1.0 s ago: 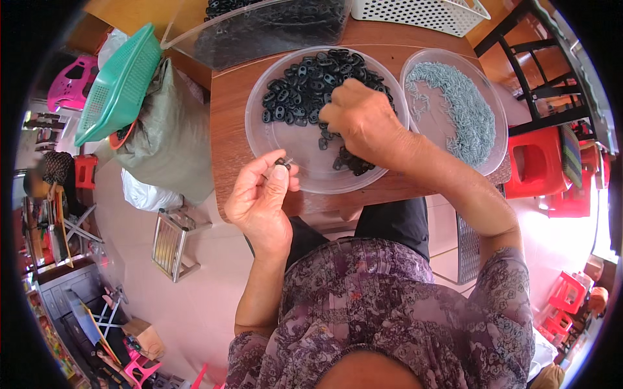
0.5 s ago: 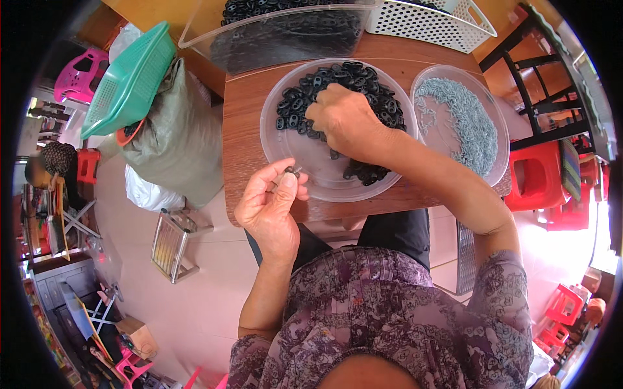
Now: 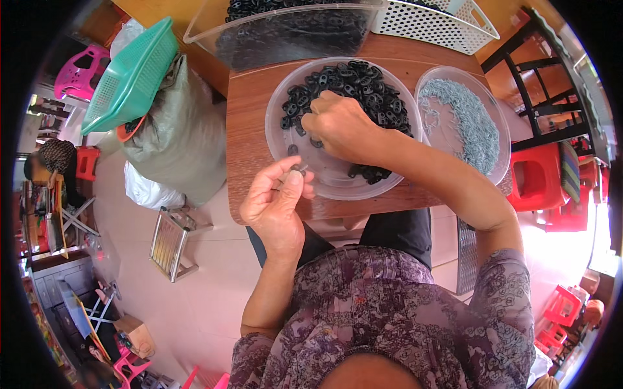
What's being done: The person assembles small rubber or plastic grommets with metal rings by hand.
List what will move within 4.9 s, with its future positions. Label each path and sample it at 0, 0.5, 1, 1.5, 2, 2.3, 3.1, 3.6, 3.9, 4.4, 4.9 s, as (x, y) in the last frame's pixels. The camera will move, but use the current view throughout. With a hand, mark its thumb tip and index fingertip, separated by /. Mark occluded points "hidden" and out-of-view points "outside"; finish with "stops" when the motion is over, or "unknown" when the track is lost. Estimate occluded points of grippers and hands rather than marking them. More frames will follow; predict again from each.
black oval plastic piece with metal pin: (297, 170) (278, 173) (280, 167) (308, 150) (311, 146) (311, 147) (315, 151) (323, 161) (329, 164) (330, 167) hidden
black oval plastic piece: (293, 151) (302, 154) (311, 157) (325, 161) (331, 162) (327, 167) (346, 159) (347, 148) (348, 150) (343, 154) (342, 157)
left hand: (298, 171)/(294, 157) (274, 174)/(270, 161) (279, 168)/(273, 156) (310, 153)/(303, 145) (310, 148)/(306, 139) (310, 149)/(306, 140) (314, 152)/(312, 147) (321, 161)/(317, 148) (328, 166)/(321, 152) stops
right hand: (322, 133)/(318, 128) (301, 157)/(300, 148) (321, 161)/(321, 154) (333, 166)/(328, 163) (337, 174)/(338, 160) (335, 178)/(337, 161) (343, 170)/(347, 160) (353, 152)/(340, 142) (354, 150)/(342, 145) (350, 153)/(340, 149) (350, 158)/(343, 153)

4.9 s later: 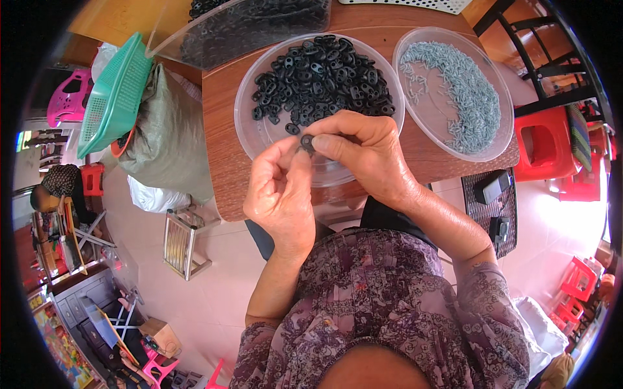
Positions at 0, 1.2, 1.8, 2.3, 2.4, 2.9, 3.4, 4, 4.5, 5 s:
left hand: (302, 154)/(292, 139) (310, 143)/(299, 123) (307, 140)/(298, 124) (305, 149)/(298, 126) (306, 150)/(296, 127) (308, 150)/(295, 127) (309, 156)/(297, 131) (302, 156)/(295, 136) (296, 167)/(291, 142) (300, 164)/(300, 147)
right hand: (322, 142)/(314, 137) (326, 136)/(323, 133) (329, 152)/(326, 133) (331, 153)/(330, 129) (329, 154)/(331, 129) (329, 152)/(332, 132) (327, 156)/(329, 135) (319, 150)/(321, 137) (313, 171)/(319, 163) (320, 160)/(322, 156)

